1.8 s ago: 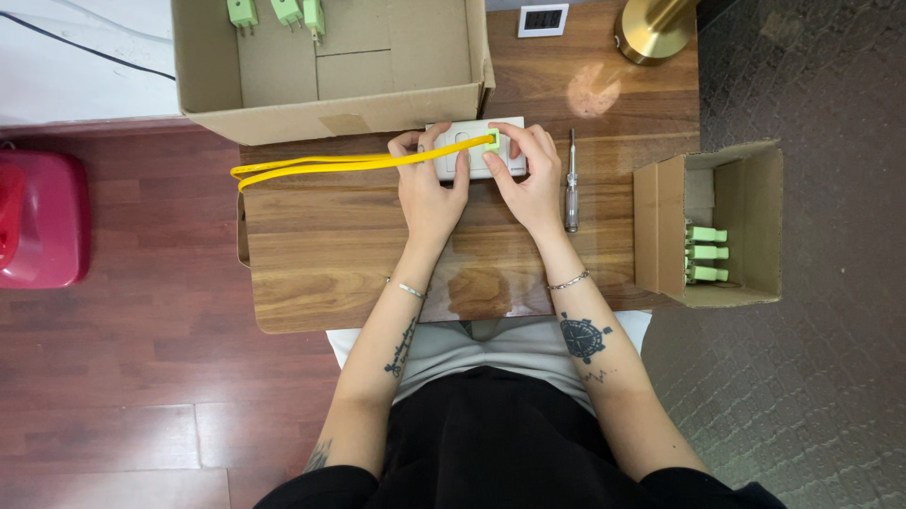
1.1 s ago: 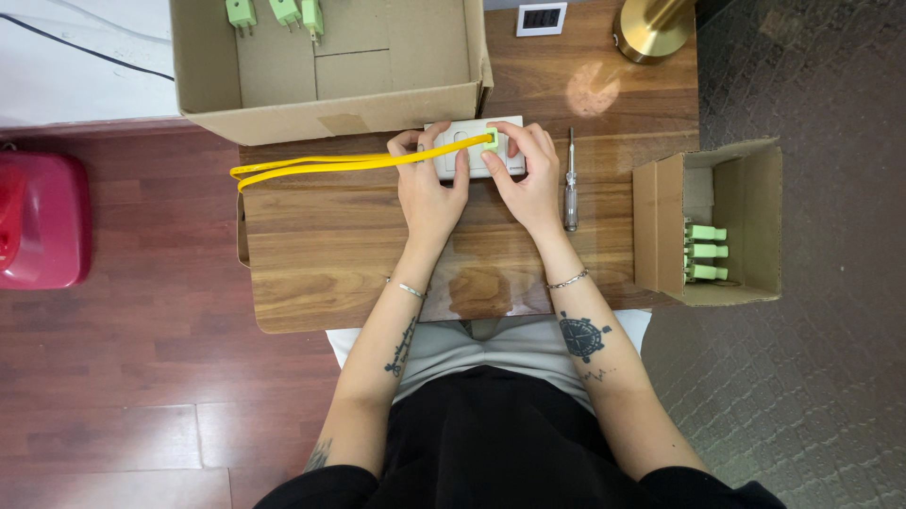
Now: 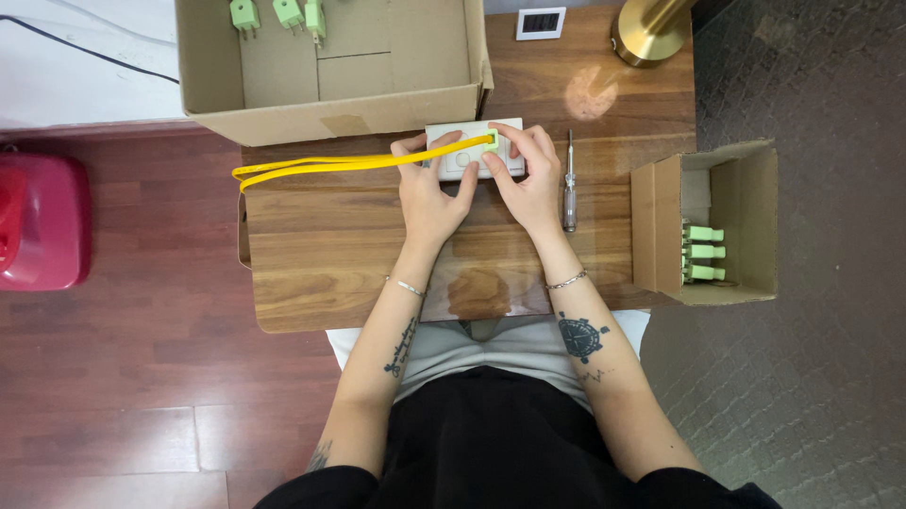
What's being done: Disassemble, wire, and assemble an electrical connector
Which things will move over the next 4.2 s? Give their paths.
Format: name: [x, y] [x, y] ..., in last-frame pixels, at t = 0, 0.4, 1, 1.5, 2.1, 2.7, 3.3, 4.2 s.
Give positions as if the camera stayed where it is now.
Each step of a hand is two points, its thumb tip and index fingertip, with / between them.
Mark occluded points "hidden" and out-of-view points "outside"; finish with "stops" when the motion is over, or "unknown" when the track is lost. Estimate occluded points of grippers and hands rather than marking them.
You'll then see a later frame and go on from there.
green plug with yellow cord: [491, 140] [491, 141] [492, 141] [496, 142] [511, 184] [502, 222] stops
clear-handled tester screwdriver: [571, 182] [571, 182] [571, 182] [571, 182] [571, 182] [571, 182] [572, 183] [524, 189]
left hand: [477, 165]/[458, 134] [487, 176]/[465, 132] [487, 173]/[464, 128] [487, 174]/[464, 128] [504, 227]/[485, 240] [500, 232]/[496, 215] stops
right hand: [484, 153]/[492, 124] [482, 155]/[502, 114] [478, 152]/[489, 126] [485, 155]/[496, 127] [502, 194]/[518, 169] [524, 230]/[521, 214] [561, 204]/[582, 207] [520, 198]/[540, 187]

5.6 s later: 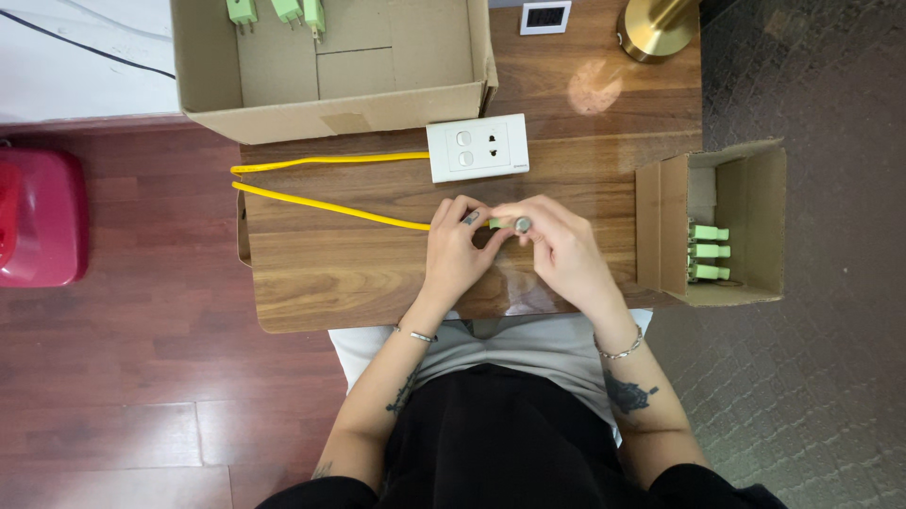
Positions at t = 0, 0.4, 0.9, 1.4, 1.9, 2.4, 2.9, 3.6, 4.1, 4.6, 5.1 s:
right hand: [515, 218]/[496, 218] [495, 231]/[509, 202] [527, 207]/[505, 193] [498, 228]/[515, 211] [521, 215]/[508, 176] [519, 216]/[500, 207] [503, 228]/[514, 212] [499, 241]/[512, 208] [526, 206]/[509, 200] [505, 221]/[524, 200] [531, 204]/[505, 183]

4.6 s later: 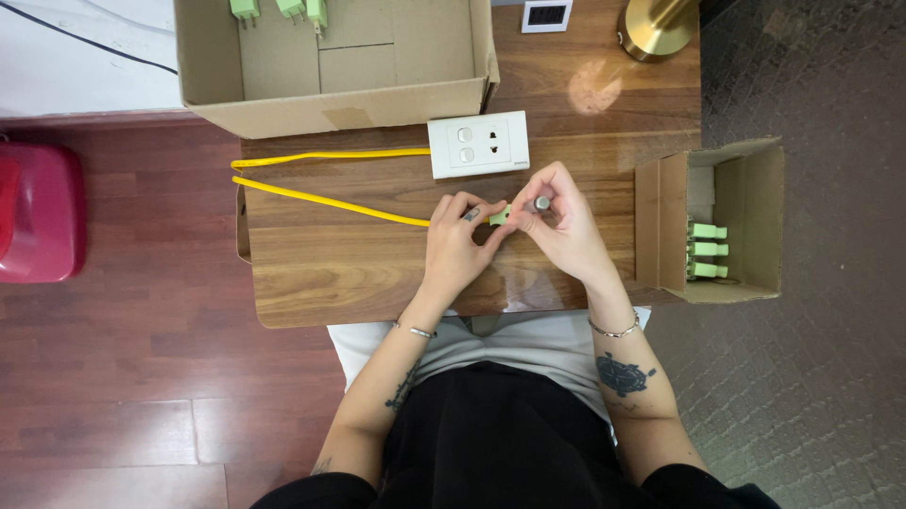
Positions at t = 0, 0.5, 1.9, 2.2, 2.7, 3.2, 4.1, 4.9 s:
clear-handled tester screwdriver: [535, 205] [525, 200] [520, 205] [520, 204] [560, 201] [581, 163] stops
left hand: [509, 227]/[503, 207] [509, 227]/[503, 208] [510, 228]/[502, 210] [510, 227]/[504, 206] [511, 226]/[504, 205] [511, 227]/[505, 206] [503, 231]/[503, 205] [498, 247]/[502, 221]
right hand: [506, 215]/[525, 194] [532, 198]/[506, 178] [513, 212]/[509, 190] [512, 208]/[511, 188] [554, 200]/[556, 187] [583, 185]/[586, 182] [549, 199]/[539, 189] [509, 240]/[513, 217]

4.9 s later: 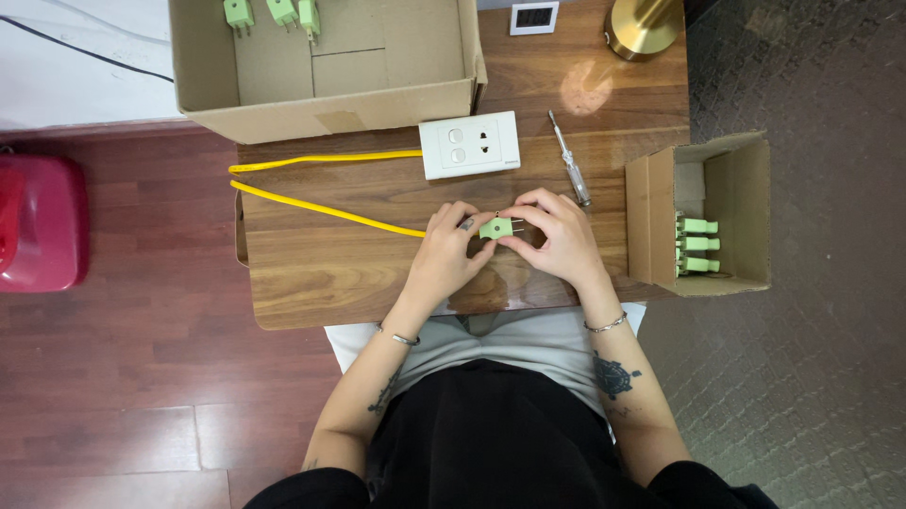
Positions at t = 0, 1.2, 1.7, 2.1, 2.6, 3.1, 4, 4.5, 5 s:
left hand: [491, 245]/[494, 219] [469, 234]/[473, 230] stops
right hand: [500, 237]/[504, 215] [517, 207]/[524, 182] [523, 205]/[512, 193] [523, 207]/[511, 199] [526, 200]/[516, 193] [528, 203]/[522, 193] [521, 223]/[520, 222] [530, 214]/[528, 213] [532, 211]/[530, 210]

